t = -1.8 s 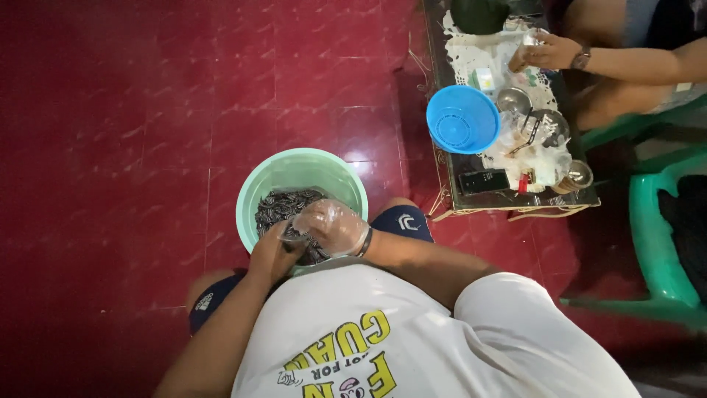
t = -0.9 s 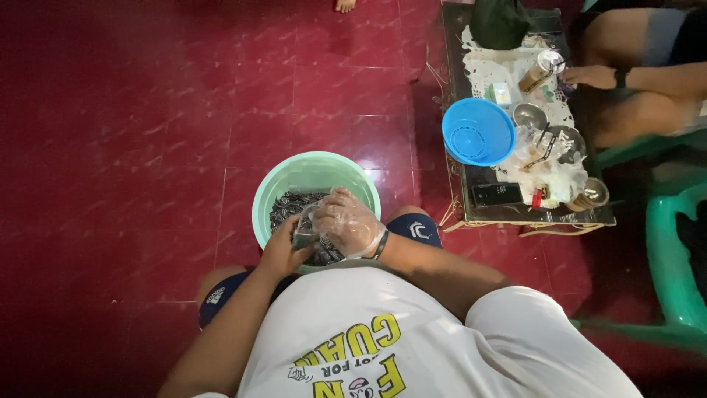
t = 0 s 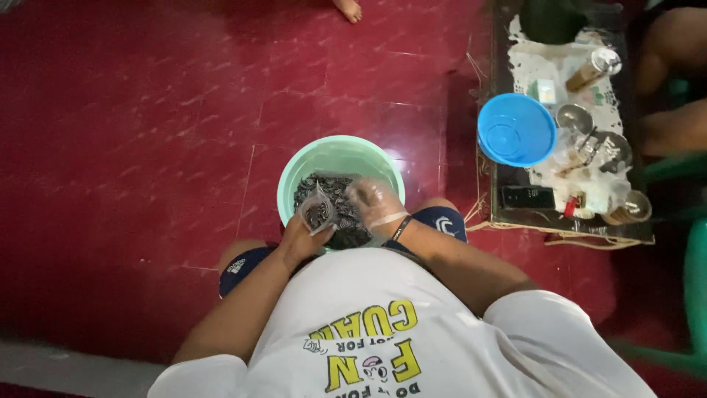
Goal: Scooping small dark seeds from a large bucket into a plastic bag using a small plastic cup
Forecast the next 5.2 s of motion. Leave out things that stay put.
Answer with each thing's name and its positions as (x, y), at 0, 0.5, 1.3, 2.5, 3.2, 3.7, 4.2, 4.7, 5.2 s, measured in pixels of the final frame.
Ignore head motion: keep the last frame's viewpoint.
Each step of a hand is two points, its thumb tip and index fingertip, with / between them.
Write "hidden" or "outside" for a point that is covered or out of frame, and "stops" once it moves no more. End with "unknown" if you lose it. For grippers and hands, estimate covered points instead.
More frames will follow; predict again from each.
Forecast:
small clear plastic bag: (316, 212) (333, 218) (336, 213) (325, 217) (333, 221) stops
left hand: (339, 229)/(328, 203) (336, 235)/(325, 207) (338, 236)/(328, 210) (326, 236)/(317, 213) (337, 242)/(325, 221) (339, 236)/(329, 216) (344, 239)/(331, 218) (344, 238)/(329, 218) (340, 244)/(331, 219)
right hand: (351, 200)/(347, 191) (362, 238)/(363, 236) (370, 188)/(368, 190) (354, 224)/(356, 217) (363, 234)/(362, 234) (365, 239)/(366, 241) (355, 228)/(357, 230) (353, 205)/(344, 207) (347, 218)/(331, 216)

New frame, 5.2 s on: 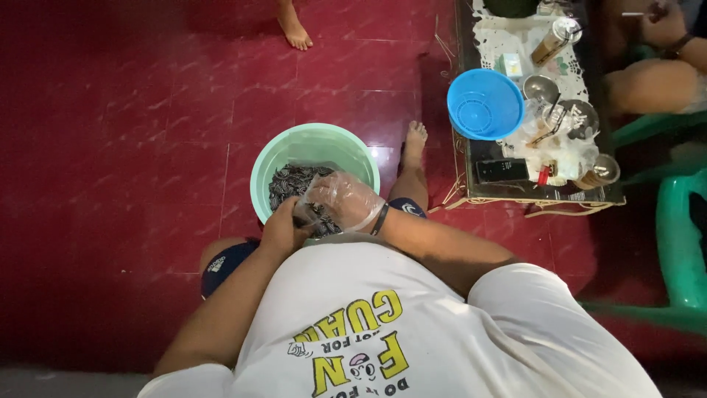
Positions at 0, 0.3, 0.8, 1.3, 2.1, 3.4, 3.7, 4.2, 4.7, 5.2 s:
small clear plastic bag: (308, 209) (308, 209) (297, 200) (306, 202) stops
right hand: (320, 199)/(303, 199) (321, 198)/(305, 200) (333, 173)/(329, 172) (329, 225)/(336, 221) (336, 216)/(335, 216) (313, 197)/(304, 195) (315, 193)/(307, 192) (320, 193)/(315, 195) (319, 180)/(312, 178) (335, 215)/(336, 214)

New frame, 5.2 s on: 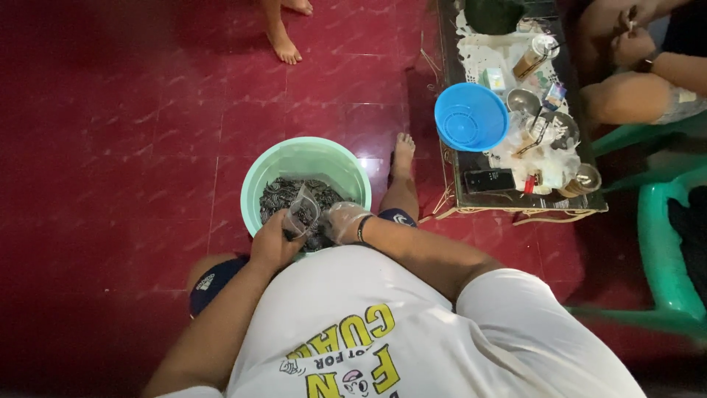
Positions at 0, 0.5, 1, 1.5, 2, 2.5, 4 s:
right hand: (328, 224)/(328, 223) (337, 230)/(340, 231) (335, 227)/(339, 230) (331, 216)/(327, 218) (314, 193)/(308, 190) (318, 181)/(315, 181) (309, 227)/(309, 223)

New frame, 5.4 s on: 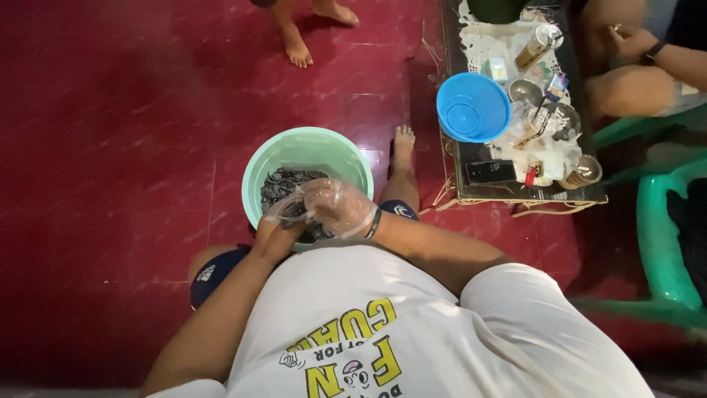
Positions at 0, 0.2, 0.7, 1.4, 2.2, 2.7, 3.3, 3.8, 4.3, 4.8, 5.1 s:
left hand: (319, 217)/(309, 204) (327, 227)/(315, 201) (305, 214)/(294, 209) (308, 220)/(294, 218) (306, 216)/(294, 211) (307, 213)/(293, 206) (306, 212)/(293, 205) (305, 214)/(291, 202) (307, 215)/(292, 206) (310, 224)/(298, 202) (310, 222)/(301, 204)
right hand: (311, 212)/(310, 212) (311, 210)/(310, 211) (319, 186)/(326, 191) (337, 223)/(341, 227) (332, 220)/(334, 222) (325, 218)/(325, 216) (329, 217)/(325, 212) (336, 218)/(334, 220) (333, 180)/(331, 176) (315, 196)/(304, 197) (307, 212)/(306, 201)

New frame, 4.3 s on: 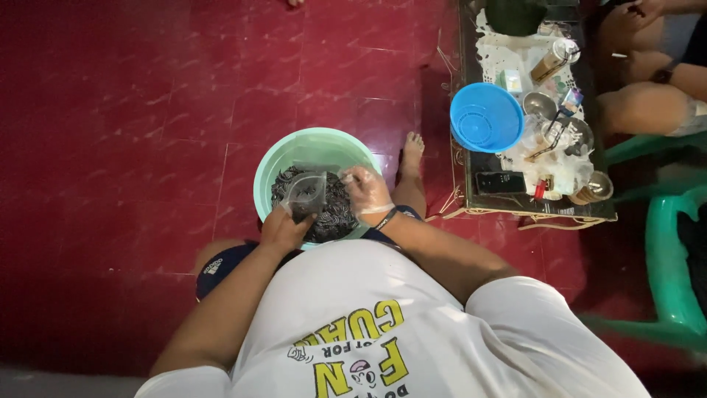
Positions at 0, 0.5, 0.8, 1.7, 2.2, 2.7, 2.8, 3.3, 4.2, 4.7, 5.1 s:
right hand: (344, 179)/(342, 174) (328, 193)/(317, 193) (321, 208)/(319, 196) (346, 223)/(350, 226) (346, 222)/(352, 226) (337, 208)/(339, 212) (334, 202)/(333, 200) (323, 180)/(318, 180) (317, 183)/(312, 182) (331, 216)/(331, 202) (341, 215)/(337, 204)

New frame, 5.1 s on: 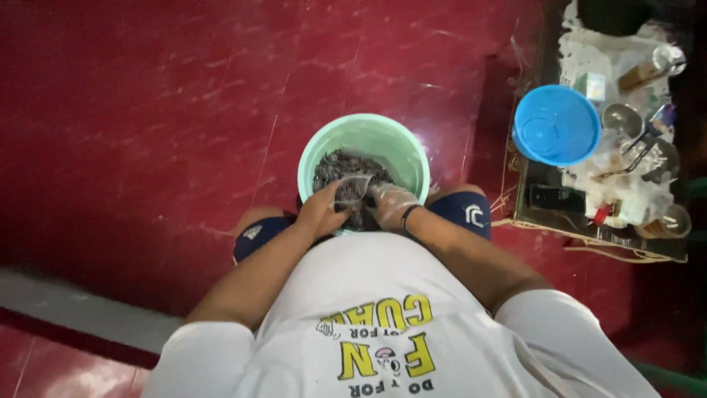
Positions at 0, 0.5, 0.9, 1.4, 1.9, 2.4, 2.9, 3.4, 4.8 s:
small clear plastic bag: (351, 192) (352, 198) (352, 195) (358, 205) stops
left hand: (357, 207)/(346, 178) (357, 214)/(348, 185) (359, 214)/(347, 198) (352, 218)/(348, 189) (351, 217)/(350, 189) (348, 218)/(350, 190) (352, 218)/(349, 191) (355, 216)/(349, 190) (345, 218)/(347, 191)
right hand: (380, 207)/(377, 195) (372, 212)/(374, 216) (365, 203)/(371, 207) (372, 204)/(377, 207) (370, 203)/(373, 202) (367, 201)/(373, 197) (373, 205)/(372, 201) (372, 203)/(371, 201) (373, 196)/(371, 174)

